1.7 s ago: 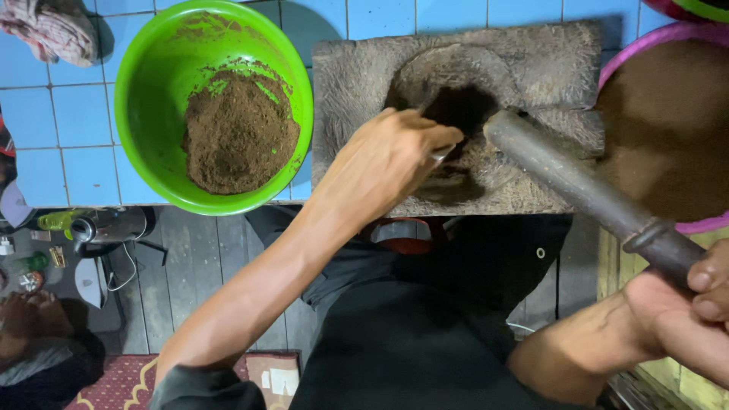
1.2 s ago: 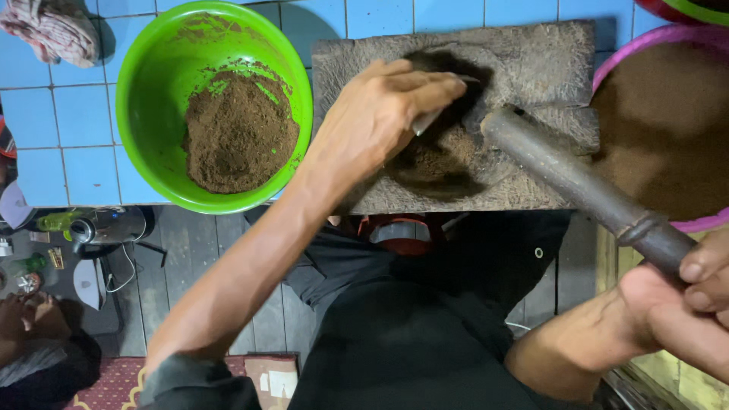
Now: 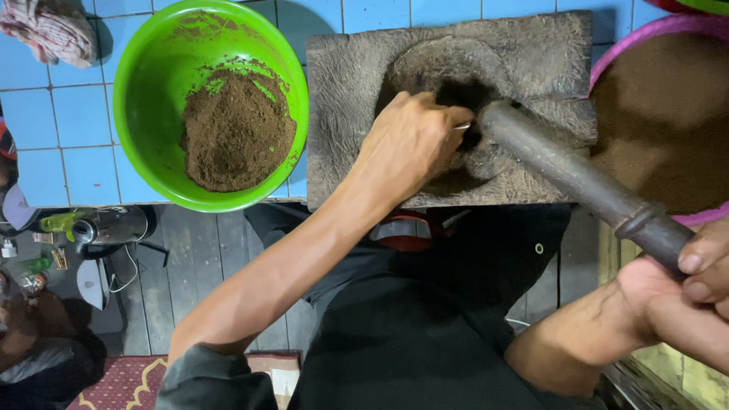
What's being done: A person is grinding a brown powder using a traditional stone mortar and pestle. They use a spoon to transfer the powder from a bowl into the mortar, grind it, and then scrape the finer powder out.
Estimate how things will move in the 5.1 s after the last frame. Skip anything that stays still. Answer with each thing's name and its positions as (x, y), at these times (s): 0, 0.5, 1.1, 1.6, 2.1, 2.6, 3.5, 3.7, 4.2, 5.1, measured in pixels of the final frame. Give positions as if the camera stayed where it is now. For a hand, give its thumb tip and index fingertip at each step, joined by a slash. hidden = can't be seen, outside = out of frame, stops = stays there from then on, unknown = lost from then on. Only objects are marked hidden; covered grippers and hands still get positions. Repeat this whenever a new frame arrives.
long dark pestle: (604, 196) (604, 195) (607, 195) (569, 151) (473, 111) (450, 96) (461, 102) (430, 115) (470, 120) (593, 202)
metal spoon: (460, 128) (418, 109) (434, 110) (388, 92) (379, 88) (376, 85) (377, 84) (377, 86) (385, 81) (442, 161)
left hand: (449, 124)/(456, 132) (418, 105)/(426, 108) (415, 103)/(444, 90) (391, 94)/(402, 77) (380, 90)/(389, 72) (376, 86)/(387, 69) (379, 84)/(388, 67) (380, 85)/(389, 68) (385, 85)/(397, 62) (427, 153)/(435, 160)
right hand: outside/(700, 306) outside/(709, 311) outside/(714, 311) (590, 179)/(630, 231) (591, 44)/(574, 101) (608, 79)/(514, 91) (546, 27)/(535, 113) (457, 43)/(477, 76) (537, 67)/(522, 130) outside/(706, 302)

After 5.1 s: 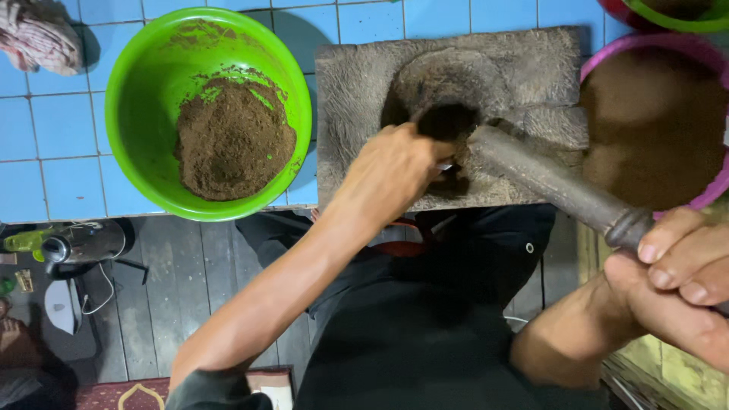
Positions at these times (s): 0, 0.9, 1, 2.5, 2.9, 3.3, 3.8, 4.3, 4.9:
long dark pestle: (587, 202) (589, 204) (586, 204) (614, 209) (616, 215) (611, 210) (610, 208) stops
metal spoon: (444, 166) (456, 94) (452, 118) (456, 134) (442, 123) (444, 128) (433, 150) (451, 152) (432, 111)
left hand: (430, 160)/(437, 166) (439, 103)/(435, 118) (434, 115)/(438, 133) (430, 122)/(446, 140) (437, 124)/(446, 117) (427, 129)/(440, 125) (427, 149)/(442, 145) (425, 149)/(443, 157) (421, 109)/(423, 123)
right hand: outside/(693, 288) (646, 253)/(685, 295) (609, 243)/(645, 291) outside/(711, 306) outside/(705, 309) outside/(710, 302) outside/(710, 303) outside/(702, 303) outside/(705, 300)

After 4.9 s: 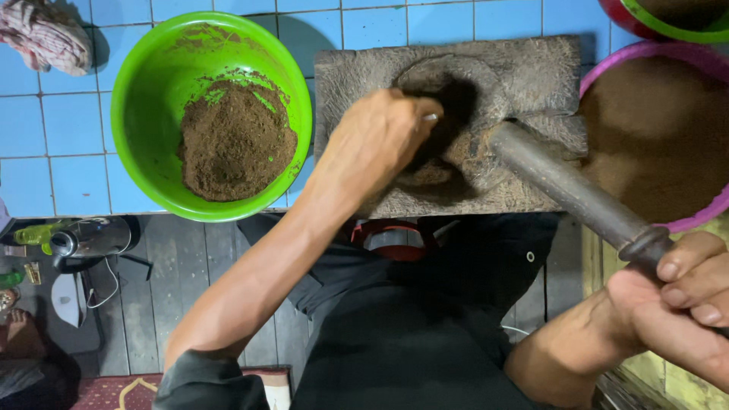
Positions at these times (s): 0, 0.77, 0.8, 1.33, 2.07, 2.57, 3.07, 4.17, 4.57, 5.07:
long dark pestle: (606, 216) (475, 139) (473, 138) (447, 121) (441, 126) (450, 121) (441, 120) (430, 123) (446, 129) (433, 128)
metal spoon: (431, 117) (391, 105) (390, 105) (384, 100) (380, 101) (380, 98) (380, 93) (378, 100) (378, 98) (377, 93)
left hand: (419, 115)/(421, 129) (393, 108)/(403, 93) (392, 108)/(402, 92) (385, 101)/(395, 88) (383, 100)/(393, 87) (379, 96)/(390, 88) (378, 98)/(390, 88) stops
right hand: outside/(704, 315) (568, 119)/(587, 113) (544, 98)/(554, 113) (504, 60)/(501, 117) (464, 55)/(485, 78) (471, 38)/(490, 72) (451, 48)/(470, 87) (428, 67)/(453, 95) (463, 76)/(481, 99) (402, 87)/(424, 109)

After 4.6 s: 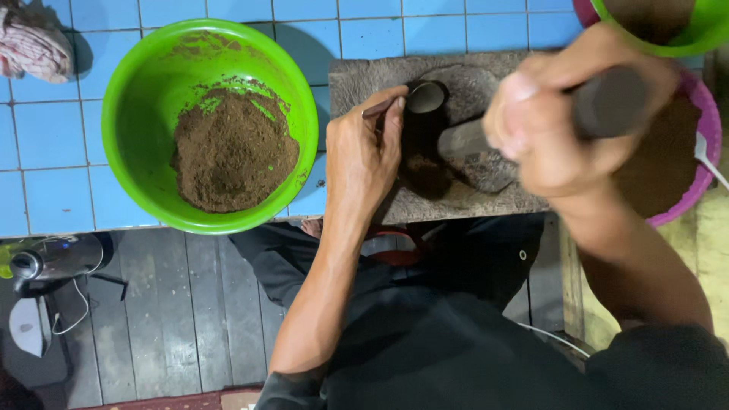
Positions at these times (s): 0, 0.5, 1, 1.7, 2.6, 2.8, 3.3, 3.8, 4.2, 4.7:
long dark pestle: (487, 132) (468, 132) (457, 120) (484, 111) (497, 125) (517, 122) (522, 138) (528, 142) (554, 148) (536, 139)
metal spoon: (399, 104) (399, 99) (395, 100) (395, 94) (395, 90) (399, 90) (395, 88) (400, 89) (400, 98) (400, 91)
right hand: (510, 82)/(521, 103) (438, 92)/(458, 113) (423, 62)/(447, 96) (447, 44)/(479, 74) (527, 64)/(542, 84) (627, 119)/(567, 114) (589, 134)/(575, 162) (650, 111)/(629, 133) (676, 110)/(628, 146) (660, 117)/(617, 133)

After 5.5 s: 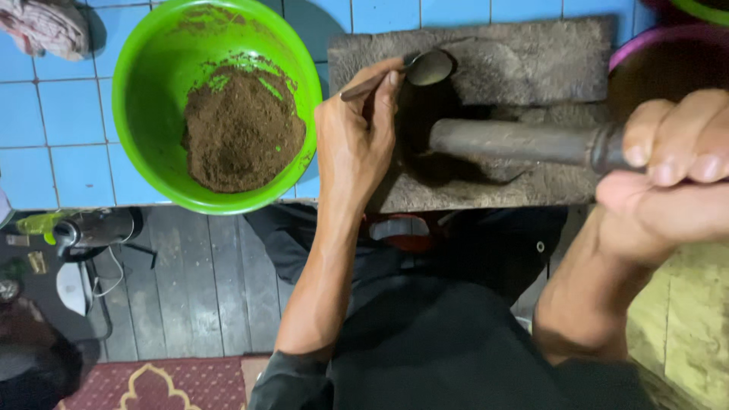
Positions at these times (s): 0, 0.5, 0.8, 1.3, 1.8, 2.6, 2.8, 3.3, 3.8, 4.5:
long dark pestle: (581, 147) (553, 178) (555, 170) (540, 167) (527, 192) (555, 174) (527, 152) (614, 205) (619, 208) (620, 209)
metal spoon: (396, 75) (408, 93) (413, 90) (406, 84) (410, 124) (412, 112) (415, 100) (453, 111) (441, 127) (451, 116)
left hand: (389, 83)/(404, 72) (401, 90)/(414, 78) (408, 93)/(420, 82) (401, 92)/(415, 81) (411, 127)/(418, 110) (411, 117)/(421, 101) (416, 105)/(426, 89) (450, 109)/(471, 97) (430, 128)/(433, 128) (443, 111)/(443, 113)
right hand: (590, 153)/(643, 202) (574, 177)/(655, 193) (607, 174)/(623, 214) (558, 203)/(615, 206) (562, 216)/(598, 230) (575, 202)/(607, 205) (611, 129)/(620, 143) (624, 238)/(702, 282) (660, 255)/(716, 297) (687, 305)/(716, 296)

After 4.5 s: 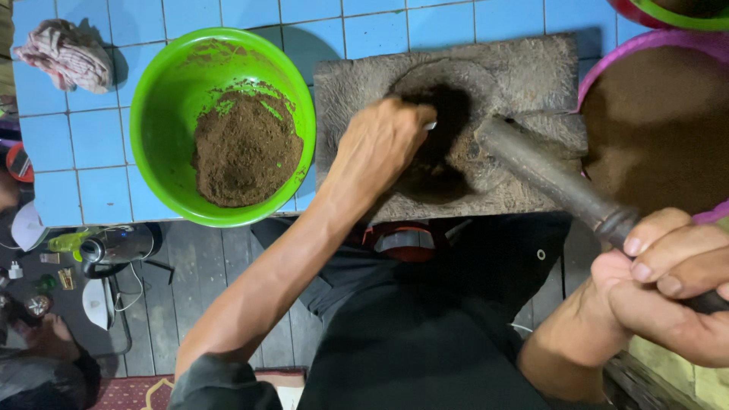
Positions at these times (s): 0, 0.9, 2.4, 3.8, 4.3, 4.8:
long dark pestle: (592, 207) (494, 163) (426, 133) (432, 116) (570, 209) (584, 218)
metal spoon: (429, 125) (381, 123) (365, 109) (364, 98) (417, 136) (427, 134)
left hand: (420, 121)/(422, 123) (385, 124)/(394, 105) (365, 107)/(375, 93) (363, 104)/(375, 91) (403, 140)/(412, 142) (418, 134)/(420, 133)
right hand: (655, 299)/(692, 290) (528, 164)/(546, 187) (446, 56)/(475, 114) (469, 46)/(476, 67) (578, 216)/(605, 288) (727, 367)/(693, 295)

